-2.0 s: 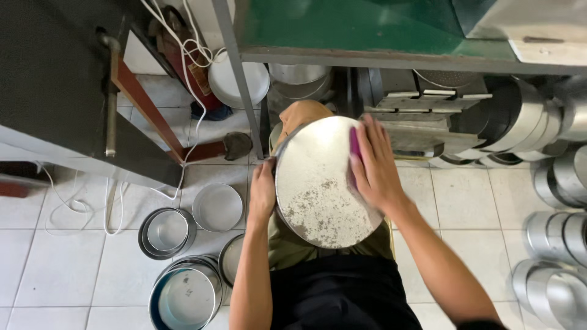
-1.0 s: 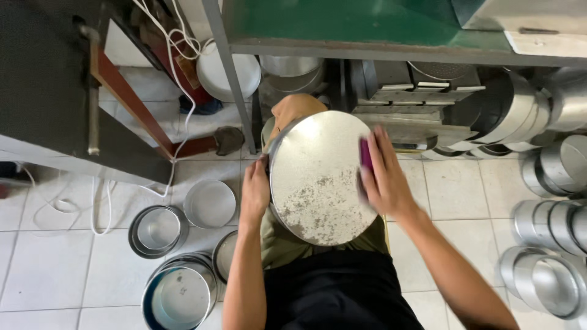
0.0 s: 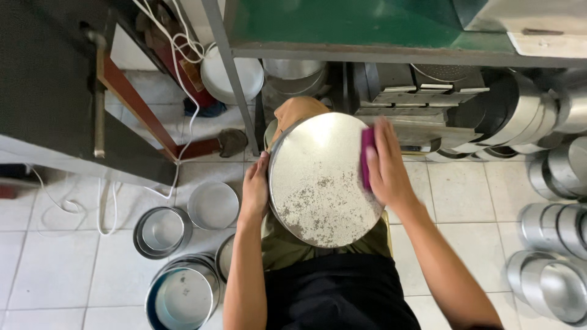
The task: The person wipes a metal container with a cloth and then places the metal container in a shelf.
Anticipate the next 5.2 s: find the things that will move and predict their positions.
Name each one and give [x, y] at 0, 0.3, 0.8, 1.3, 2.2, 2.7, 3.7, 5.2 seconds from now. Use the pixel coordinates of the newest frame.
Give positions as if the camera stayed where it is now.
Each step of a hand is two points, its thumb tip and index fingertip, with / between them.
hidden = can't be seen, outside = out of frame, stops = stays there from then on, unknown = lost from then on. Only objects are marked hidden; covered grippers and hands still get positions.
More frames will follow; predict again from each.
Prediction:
purple cloth: [370, 158] [335, 210] [334, 123] [325, 211] [340, 208] [317, 118] [310, 120] [293, 190]
left hand: [262, 158]/[270, 161] [264, 154]/[271, 158] [263, 153]/[276, 157] [269, 149]/[280, 155] [265, 152]/[278, 159] [262, 159]/[269, 159] [259, 154]/[260, 161] [259, 155]/[264, 157]
right hand: [370, 149]/[374, 120] [329, 225]/[322, 193] [332, 121]/[333, 85] [310, 241]/[305, 200] [326, 239]/[327, 190] [302, 134]/[299, 102] [296, 135]/[289, 109] [281, 226]/[277, 179]

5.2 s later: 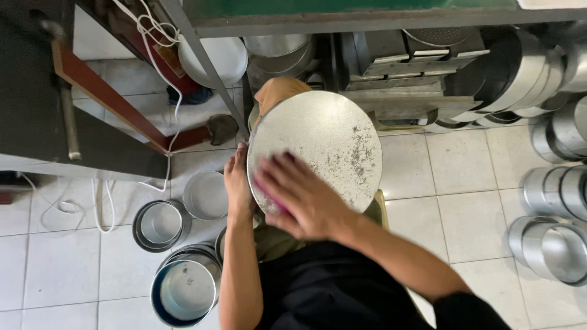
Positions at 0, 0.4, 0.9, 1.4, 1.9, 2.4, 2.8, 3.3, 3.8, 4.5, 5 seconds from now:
purple cloth: [274, 185] [348, 156] [276, 140] [327, 195] [280, 134] [298, 207] [296, 108] [286, 206] [334, 107] [239, 174] [347, 147]
left hand: [241, 146]/[248, 146] [247, 141]/[254, 143] [242, 144]/[248, 146] [242, 143]/[258, 150] [245, 144]/[256, 146] [241, 147]/[253, 148] [243, 148]/[251, 151] [244, 140]/[252, 146] [244, 146]/[253, 156] [263, 184]/[240, 149] [246, 144]/[258, 155]
right hand: [264, 223]/[255, 174] [330, 176]/[344, 129] [267, 168]/[251, 126] [314, 223]/[314, 172] [269, 171]/[260, 111] [297, 233]/[282, 206] [294, 120]/[273, 96] [275, 243]/[267, 198] [323, 121]/[329, 80] [227, 216]/[212, 165] [333, 162]/[347, 117]

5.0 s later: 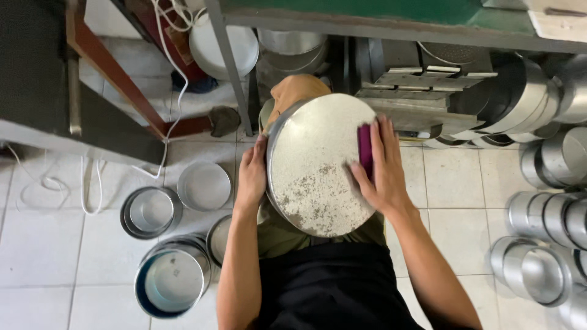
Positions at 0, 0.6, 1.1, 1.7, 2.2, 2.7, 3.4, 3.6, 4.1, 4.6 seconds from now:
purple cloth: [367, 150] [300, 140] [338, 208] [316, 154] [283, 178] [278, 172] [331, 105] [289, 186] [307, 172] [326, 156]
left hand: [263, 137]/[271, 149] [257, 140]/[262, 146] [257, 139]/[263, 145] [262, 135]/[266, 142] [272, 162]/[265, 151] [271, 152]/[260, 140] [259, 138]/[263, 146] [261, 138]/[263, 147] [260, 137]/[262, 143] [261, 135]/[267, 138]
right hand: [352, 164]/[371, 121] [284, 177]/[269, 129] [323, 250]/[315, 199] [297, 181]/[293, 139] [271, 223]/[254, 176] [276, 201]/[251, 179] [332, 121]/[326, 86] [296, 217]/[269, 195] [294, 194]/[279, 167] [317, 183]/[308, 149]

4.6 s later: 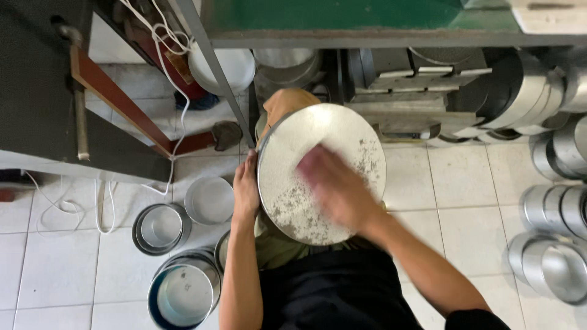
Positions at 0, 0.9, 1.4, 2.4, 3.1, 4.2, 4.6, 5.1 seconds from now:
purple cloth: [315, 165] [355, 136] [353, 152] [321, 186] [355, 135] [281, 170] stops
left hand: [255, 149]/[262, 150] [250, 154]/[254, 158] [254, 151]/[257, 157] [243, 150]/[249, 150] [253, 154]/[255, 156] [463, 270]/[487, 231] [464, 256]/[503, 249] [471, 258]/[492, 257]
right hand: [309, 192]/[295, 160] [354, 148]/[351, 119] [352, 172]/[336, 153] [316, 217]/[297, 193] [340, 158]/[347, 111] [278, 217]/[254, 178] [275, 217]/[253, 179] [274, 214]/[253, 178]

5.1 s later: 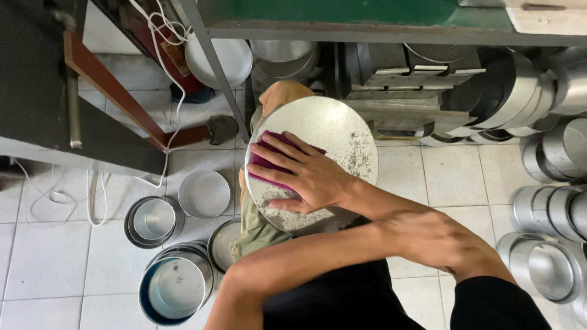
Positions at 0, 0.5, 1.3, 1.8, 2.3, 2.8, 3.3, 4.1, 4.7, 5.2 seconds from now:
purple cloth: [275, 162] [287, 159] [322, 119] [310, 133] [312, 100] [306, 103] [307, 96] [263, 196] [274, 202] [279, 181]
left hand: [462, 251]/[481, 250] [301, 158]/[298, 141] [281, 175]/[298, 164] [273, 164]/[276, 139] [254, 142]/[260, 125] [244, 144]/[257, 127] [242, 145]/[258, 127] [240, 148]/[255, 149] [241, 147]/[256, 140] [242, 145]/[255, 141]
right hand: [268, 205]/[249, 168] [287, 196]/[272, 178] [309, 143]/[311, 105] [295, 159]/[295, 118] [309, 116]/[297, 85] [296, 126]/[291, 95] [305, 109]/[293, 80] [258, 239]/[236, 208] [265, 251]/[246, 214] [265, 224]/[250, 179]

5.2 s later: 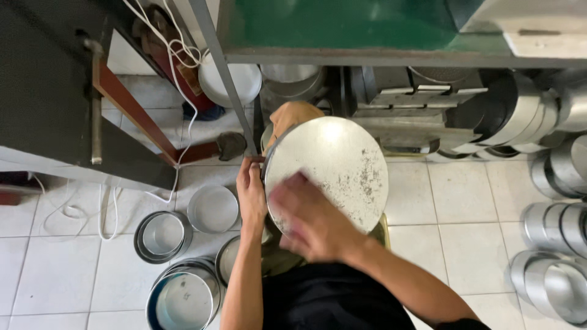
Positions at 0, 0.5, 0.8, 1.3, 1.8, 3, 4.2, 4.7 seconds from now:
round metal pan: [326, 182] [326, 184] [329, 184] [360, 117] [344, 129] [356, 159] [349, 164] [349, 155]
purple cloth: [291, 198] [324, 153] [304, 146] [471, 95] [384, 116] [420, 152] [415, 159] [362, 159]
left hand: [255, 163]/[267, 159] [255, 165]/[268, 161] [255, 164]/[269, 166] [328, 153]/[317, 154] [321, 146]/[304, 159] [316, 148]/[308, 166] [324, 151]/[310, 161] [322, 148]/[309, 157]
right hand: [276, 239]/[263, 195] [312, 172]/[302, 153] [294, 165]/[281, 159] [498, 92]/[486, 38] [377, 147]/[372, 92] [432, 152]/[432, 91] [426, 154]/[416, 110] [357, 177]/[357, 131]

